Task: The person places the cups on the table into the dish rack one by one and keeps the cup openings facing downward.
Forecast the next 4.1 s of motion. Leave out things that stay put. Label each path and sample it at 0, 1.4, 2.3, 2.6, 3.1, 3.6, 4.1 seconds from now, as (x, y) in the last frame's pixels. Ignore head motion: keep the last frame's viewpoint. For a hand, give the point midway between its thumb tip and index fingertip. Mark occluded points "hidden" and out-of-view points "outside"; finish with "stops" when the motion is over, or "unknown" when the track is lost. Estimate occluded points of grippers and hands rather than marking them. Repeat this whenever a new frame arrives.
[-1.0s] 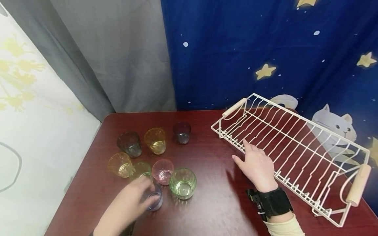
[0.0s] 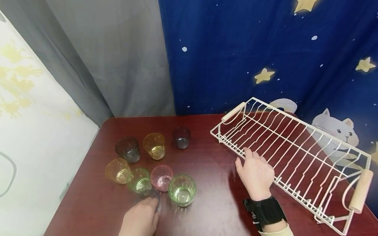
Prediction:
blue glass cup: (151, 199) (164, 167) (193, 162) (193, 162) (187, 153) (201, 134) (223, 119)
left hand: (160, 210) (160, 165) (191, 163) (191, 163) (183, 157) (178, 162) (158, 168)
right hand: (245, 153) (244, 152) (203, 160) (201, 160) (195, 151) (206, 128) (227, 111)

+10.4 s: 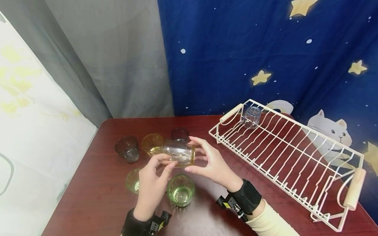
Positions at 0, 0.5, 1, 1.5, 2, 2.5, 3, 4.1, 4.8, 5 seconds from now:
yellow glass cup: (178, 153) (181, 154) (182, 151) (182, 149) (185, 143) (196, 133) (206, 125) (233, 114) (252, 114) (256, 114)
left hand: (176, 161) (179, 162) (178, 161) (177, 159) (172, 160) (167, 166) (154, 170) (149, 187) stops
right hand: (191, 153) (190, 155) (190, 153) (191, 150) (192, 141) (200, 129) (209, 120) (236, 108) (256, 108) (260, 108)

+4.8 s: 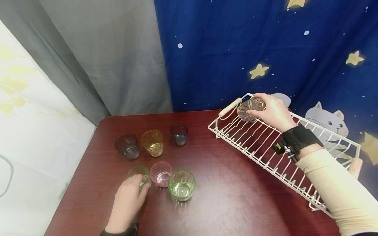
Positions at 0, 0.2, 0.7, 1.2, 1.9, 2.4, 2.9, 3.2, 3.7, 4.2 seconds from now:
yellow glass cup: (251, 109) (254, 109) (265, 109) (268, 113) (264, 120) stops
left hand: (150, 183) (150, 183) (149, 183) (149, 182) (149, 183) (149, 184) (149, 183) (149, 183) (149, 181) (143, 175)
right hand: (254, 103) (258, 103) (269, 103) (272, 107) (266, 114) (268, 113) (268, 113) (267, 114) (267, 113) (259, 109)

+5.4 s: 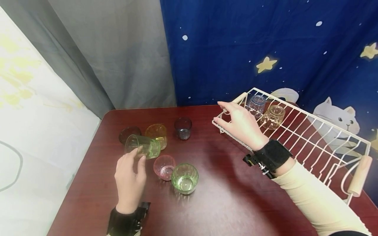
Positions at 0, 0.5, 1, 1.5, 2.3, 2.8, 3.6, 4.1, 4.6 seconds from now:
light green glass cup: (143, 147) (160, 143) (175, 146) (186, 146) (189, 147) (193, 142) (205, 124) (219, 119) (237, 112)
left hand: (145, 152) (157, 151) (172, 154) (181, 154) (185, 154) (184, 153) (175, 161) (173, 169) (170, 171)
right hand: (219, 110) (204, 124) (195, 135) (193, 142) (193, 148) (197, 144) (211, 124) (222, 115) (240, 108)

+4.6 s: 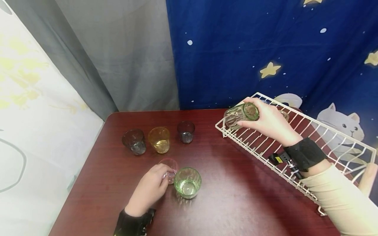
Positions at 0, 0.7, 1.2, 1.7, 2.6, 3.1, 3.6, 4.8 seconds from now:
light green glass cup: (241, 116) (262, 114) (281, 115) (294, 117) (301, 127) (294, 132) stops
right hand: (244, 112) (264, 110) (283, 109) (300, 113) (308, 123) (301, 130) (295, 131) (297, 129)

